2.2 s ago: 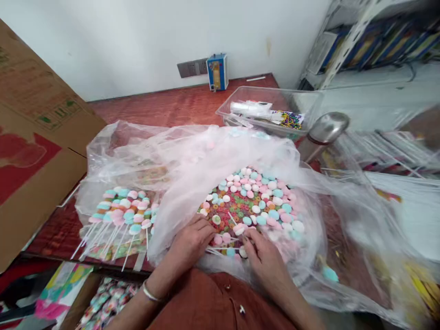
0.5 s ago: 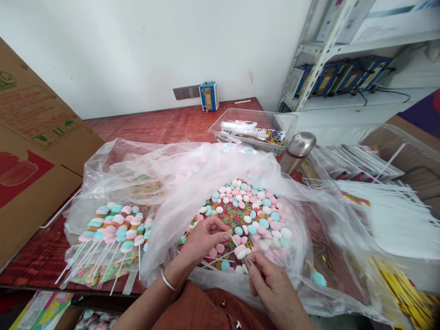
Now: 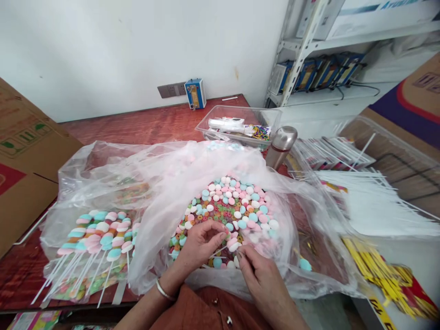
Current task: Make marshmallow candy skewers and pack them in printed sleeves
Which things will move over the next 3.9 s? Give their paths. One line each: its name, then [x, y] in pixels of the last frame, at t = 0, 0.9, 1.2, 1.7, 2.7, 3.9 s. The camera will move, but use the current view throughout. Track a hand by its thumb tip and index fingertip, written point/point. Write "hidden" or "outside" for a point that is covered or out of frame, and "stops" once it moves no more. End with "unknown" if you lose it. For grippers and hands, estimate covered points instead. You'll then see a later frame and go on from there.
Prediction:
marshmallow skewer on white stick: [234, 245] [250, 234] [266, 233] [261, 231] [247, 231] [242, 230]
pink and white marshmallow: hidden hidden hidden hidden [237, 205] [238, 219]
left hand: [227, 235]/[226, 235] [234, 216]/[238, 216] [235, 218]/[239, 218] [230, 203]/[236, 205] [239, 205]/[239, 204] [202, 215]/[208, 219]
right hand: [237, 252]/[236, 264] [250, 240]/[244, 249] [268, 239]/[264, 253] [263, 238]/[257, 250] [248, 239]/[242, 247] [242, 237]/[237, 244]

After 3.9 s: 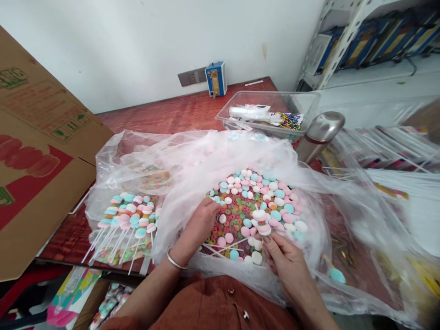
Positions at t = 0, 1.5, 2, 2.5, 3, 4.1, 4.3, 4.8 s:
marshmallow skewer on white stick: [263, 227] [251, 228] [250, 229] [284, 221] [293, 223] [284, 211] [287, 207] [270, 227]
pink and white marshmallow: [259, 215] [245, 219] [246, 220] [283, 210] [293, 213] [281, 200] [287, 197] [267, 216]
blue and white marshmallow: hidden hidden hidden hidden hidden [270, 213] [272, 213] [254, 196]
left hand: [221, 208]/[227, 211] [242, 215]/[243, 213] [244, 205]/[253, 213] [253, 198]/[261, 197] [261, 200]/[264, 202] [278, 222]/[281, 210] [279, 221]/[278, 211] [259, 197]/[255, 191]
right hand: [264, 235]/[257, 241] [255, 238]/[250, 249] [257, 244]/[247, 245] [285, 227]/[276, 233] [295, 233]/[285, 238] [274, 220]/[272, 214] [276, 217]/[274, 214] [275, 241]/[271, 250]

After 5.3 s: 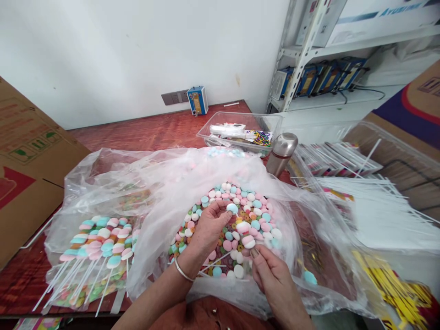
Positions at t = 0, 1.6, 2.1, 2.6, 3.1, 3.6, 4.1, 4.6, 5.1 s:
marshmallow skewer on white stick: [247, 237] [236, 229] [229, 237] [195, 247] [105, 231] [136, 228] stops
marshmallow skewer on white stick: hidden hidden hidden hidden [196, 269] [202, 265] [218, 247] [260, 240] [269, 243]
pink and white marshmallow: [243, 227] [234, 221] [226, 229] [191, 241] hidden hidden hidden hidden hidden
blue and white marshmallow: [232, 209] [231, 210] [222, 215] [185, 229] [105, 217] hidden hidden hidden hidden
left hand: [235, 211]/[232, 205] [228, 207]/[233, 207] [220, 212]/[227, 217] [182, 227]/[189, 224] [116, 216]/[103, 207] [189, 236]/[195, 231] [204, 237]/[209, 233] [218, 232]/[224, 229] [229, 237]/[236, 233]
right hand: [251, 249]/[247, 261] [238, 239]/[234, 229] [232, 257]/[227, 247] [202, 261]/[193, 259] [214, 263]/[211, 267] [217, 258]/[212, 261] [235, 259]/[232, 260] [260, 248]/[255, 242] [266, 247]/[262, 244]

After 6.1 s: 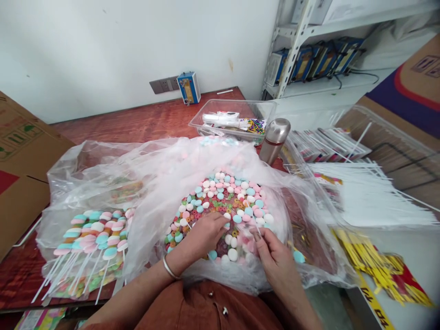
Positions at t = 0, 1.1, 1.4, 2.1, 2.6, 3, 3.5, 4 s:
marshmallow skewer on white stick: [259, 232] [235, 236] [234, 231] [236, 227] [229, 230] stops
blue and pink marshmallow: hidden [227, 216] [233, 221] [236, 226] [229, 230] stops
left hand: [226, 228]/[232, 225] [230, 220]/[230, 212] [232, 226]/[236, 219] [197, 205]/[203, 207] [190, 232]/[191, 238] [207, 224]/[208, 227] [209, 224]/[213, 226] [204, 231]/[206, 233]
right hand: [256, 237]/[250, 238] [239, 245]/[228, 233] [236, 244]/[227, 233] [237, 237]/[235, 247] [230, 240]/[234, 253] stops

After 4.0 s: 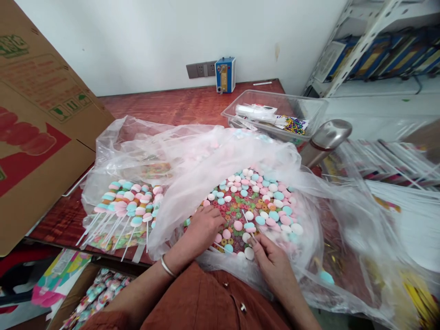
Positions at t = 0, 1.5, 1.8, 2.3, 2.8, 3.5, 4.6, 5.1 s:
marshmallow skewer on white stick: [250, 227] [244, 231] [244, 231] [237, 243] [242, 242] [291, 240] [273, 237] [272, 235]
blue and pink marshmallow: [250, 227] [244, 231] [244, 231] [237, 244] [242, 242] [291, 241] [273, 238] [272, 236]
green gummy ring: hidden hidden hidden [227, 217] [240, 232] [290, 231] [273, 228] [272, 227]
left hand: [223, 224]/[225, 226] [227, 239]/[227, 241] [228, 239]/[228, 241] [230, 223]/[227, 216] [238, 232]/[242, 228] [252, 215]/[260, 215] [235, 222]/[239, 220] [233, 221]/[234, 219]
right hand: [251, 239]/[253, 253] [245, 242]/[243, 253] [248, 246]/[246, 260] [242, 258]/[240, 274] [243, 250]/[235, 260] [291, 249]/[279, 256] [275, 246]/[266, 252] [274, 245]/[265, 254]

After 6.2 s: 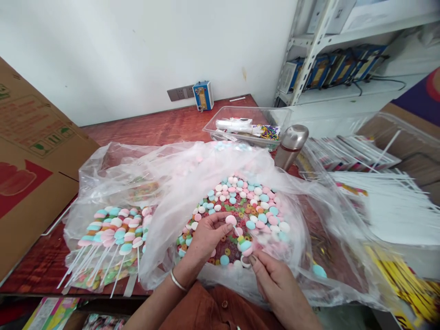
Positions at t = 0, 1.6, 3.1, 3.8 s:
marshmallow skewer on white stick: [245, 246] [245, 242] [232, 239] [261, 235]
blue and pink marshmallow: [246, 247] [247, 245] [234, 241] [263, 238]
pink and white marshmallow: [231, 221] [239, 231] [225, 229] [257, 225]
green gummy ring: [241, 239] [243, 238] [230, 235] [260, 231]
left hand: [235, 225]/[232, 215] [196, 223]/[205, 222] [218, 217]/[214, 214] [232, 234]/[235, 233]
right hand: [249, 256]/[251, 276] [247, 255]/[248, 269] [236, 250]/[240, 269] [262, 250]/[257, 259]

